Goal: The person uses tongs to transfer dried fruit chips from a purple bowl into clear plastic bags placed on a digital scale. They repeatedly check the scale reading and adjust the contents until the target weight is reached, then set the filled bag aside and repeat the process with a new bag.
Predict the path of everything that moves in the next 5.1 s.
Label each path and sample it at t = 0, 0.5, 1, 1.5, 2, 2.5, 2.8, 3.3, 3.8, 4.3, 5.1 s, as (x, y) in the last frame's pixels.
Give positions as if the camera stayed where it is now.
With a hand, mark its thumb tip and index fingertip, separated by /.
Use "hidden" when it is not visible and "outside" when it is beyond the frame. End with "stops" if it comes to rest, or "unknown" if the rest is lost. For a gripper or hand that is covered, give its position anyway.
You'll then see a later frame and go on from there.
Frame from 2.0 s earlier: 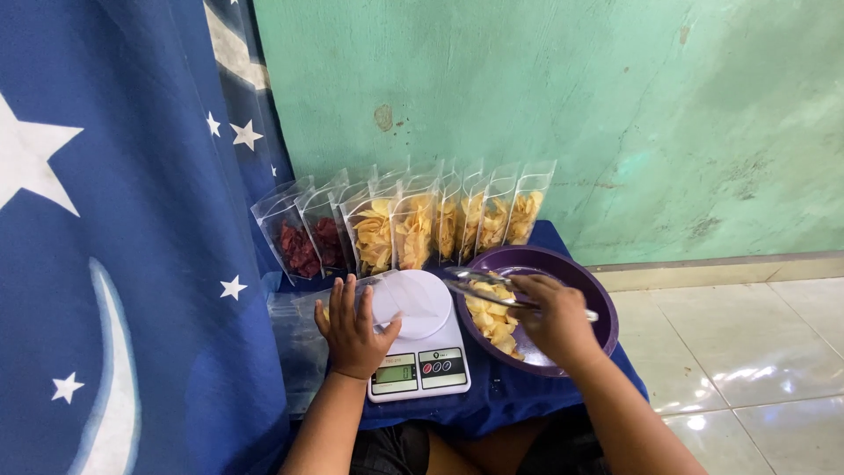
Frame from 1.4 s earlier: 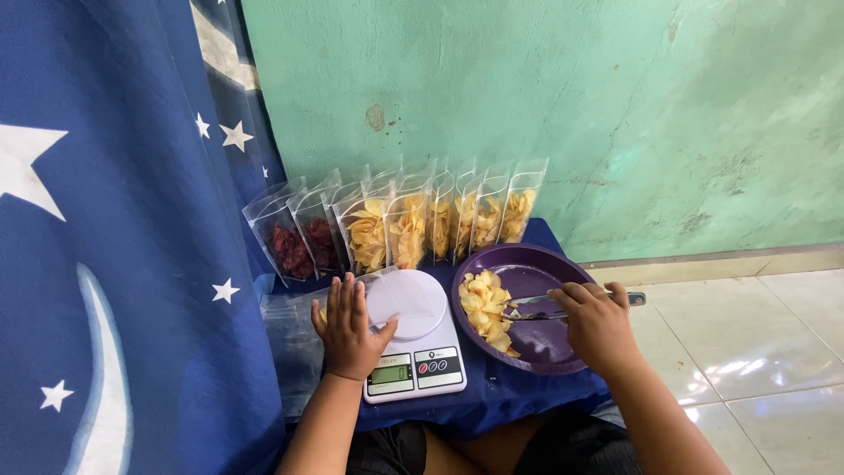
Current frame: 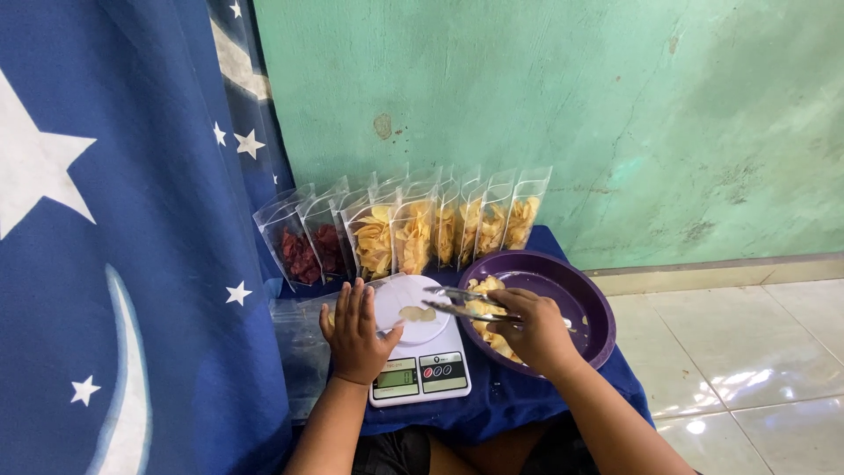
metal tongs: (485, 307) (554, 313) stops
clear plastic zip bag: (374, 303) (374, 301) (353, 264) (401, 256) (403, 273) (403, 273) (403, 273) (403, 273) (401, 270) (393, 267) (363, 291)
left hand: (400, 319)/(372, 288) (402, 315)/(361, 288) (395, 282)/(323, 255) (442, 282)/(362, 245) (356, 300)/(315, 279) (353, 300)/(328, 285) (355, 301)/(332, 286) (358, 301)/(336, 287) (419, 315)/(360, 274) (422, 298)/(358, 261) (387, 311)/(336, 283)
right hand: (487, 327)/(488, 295) (546, 318)/(562, 300) stops

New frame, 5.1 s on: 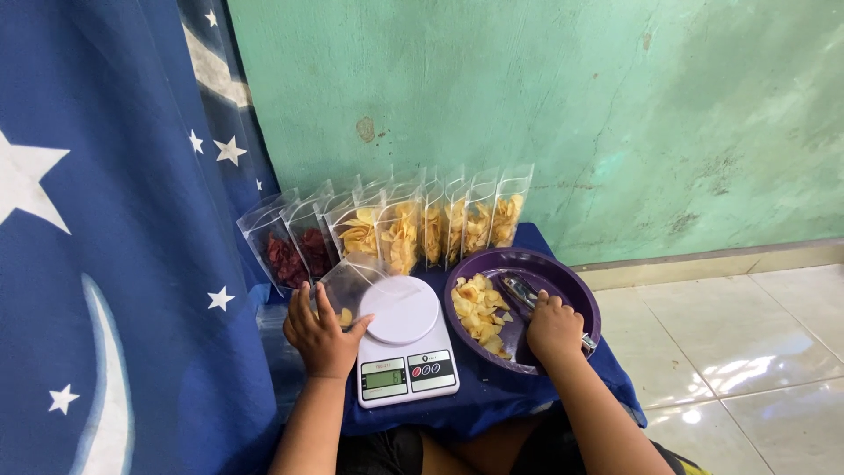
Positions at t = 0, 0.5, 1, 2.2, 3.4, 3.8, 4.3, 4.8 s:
metal tongs: (535, 305) (537, 304) (530, 311) (526, 312) (486, 294) (467, 280) (547, 293) (540, 294)
left hand: (372, 312)/(319, 287) (360, 309)/(316, 288) (361, 313)/(326, 286) (360, 314)/(327, 286) (362, 315)/(325, 285) (361, 317)/(313, 286) (352, 309)/(302, 288) (356, 310)/(317, 286)
right hand: (533, 315)/(546, 295) (533, 314)/(547, 292) (525, 327)/(530, 308) (523, 324)/(527, 305) (487, 309)/(488, 284) (470, 303)/(470, 270) (547, 308)/(539, 282) (541, 304)/(530, 285)

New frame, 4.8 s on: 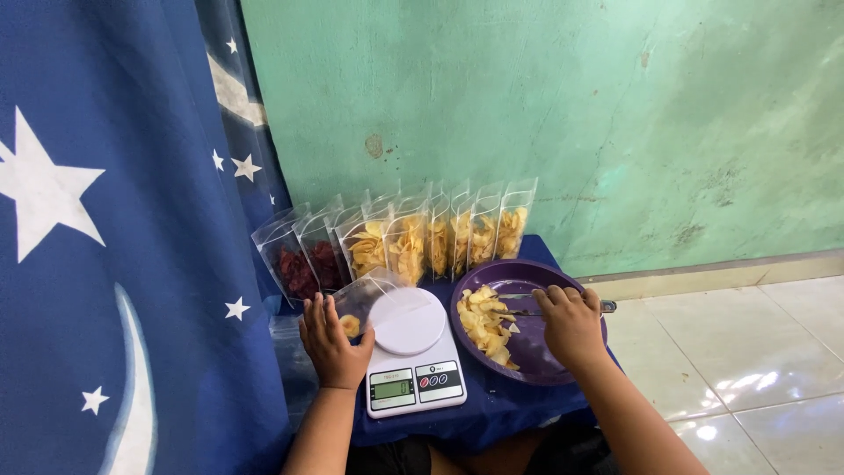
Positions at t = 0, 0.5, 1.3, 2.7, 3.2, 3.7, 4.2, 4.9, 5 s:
metal tongs: (547, 305) (542, 304) (481, 305) (540, 297) (548, 310) (545, 307) (547, 310) (539, 312) (539, 313)
clear plastic zip bag: (363, 302) (363, 302) (371, 302) (343, 298) (361, 301) stops
left hand: (366, 321)/(329, 297) (366, 319)/(330, 296) (372, 323)/(336, 295) (362, 320)/(306, 298) (366, 324)/(333, 295) stops
right hand: (548, 315)/(537, 296) (544, 317)/(540, 297) (487, 325)/(483, 307) (540, 315)/(539, 285) (550, 319)/(538, 302) (543, 313)/(540, 299) (547, 325)/(542, 298) (541, 321)/(534, 309) (541, 319)/(537, 307)

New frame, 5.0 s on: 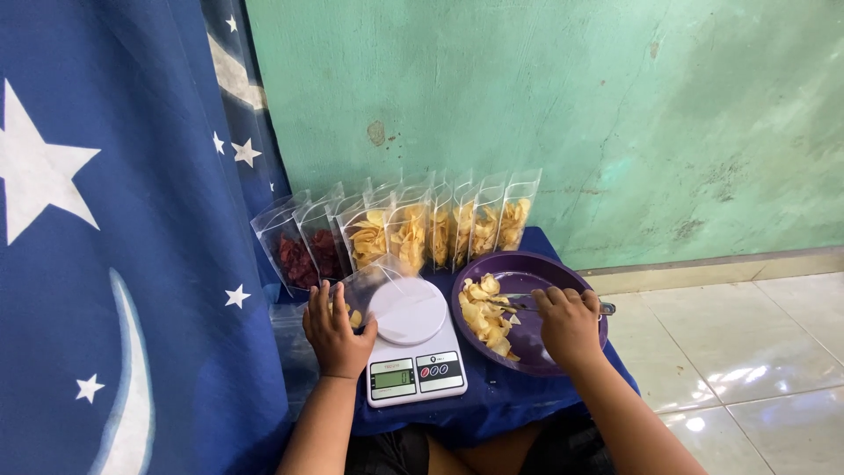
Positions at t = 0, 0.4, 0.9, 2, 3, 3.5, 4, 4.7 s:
metal tongs: (541, 305) (532, 295) (489, 296) (550, 309) stops
clear plastic zip bag: (367, 290) (367, 289) (370, 290) (336, 297) (405, 272) stops
left hand: (369, 313)/(339, 284) (369, 314)/(341, 284) (371, 316)/(342, 285) (363, 310)/(304, 292) (391, 290)/(332, 272) (354, 301)/(328, 293) (372, 312)/(347, 294) (400, 302)/(343, 273)
right hand: (542, 312)/(538, 299) (534, 312)/(537, 289) (492, 315)/(500, 288) (546, 315)/(559, 297) stops

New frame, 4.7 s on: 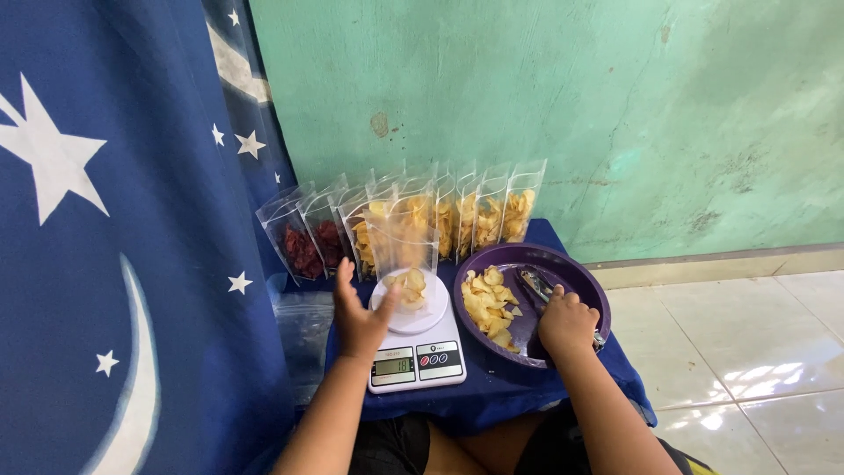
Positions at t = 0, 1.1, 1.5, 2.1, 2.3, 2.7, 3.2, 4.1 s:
metal tongs: (551, 298) (551, 299) (554, 284) (534, 291) (541, 289) (535, 298) (534, 291) (497, 277)
clear plastic zip bag: (405, 260) (359, 286) (362, 284) (363, 281) (364, 281) (366, 281) (368, 280) (350, 279)
left hand: (398, 291)/(344, 262) (354, 306)/(321, 270) (361, 308)/(327, 271) (365, 313)/(333, 272) (365, 314)/(334, 272) (366, 313)/(337, 272) (367, 313)/(339, 272) (367, 301)/(318, 276)
right hand: (547, 307)/(561, 289) (547, 309)/(561, 289) (555, 293)/(548, 276) (542, 293)/(530, 288) (543, 298)/(539, 283) (533, 310)/(530, 291) (535, 304)/(538, 282) (494, 299)/(502, 262)

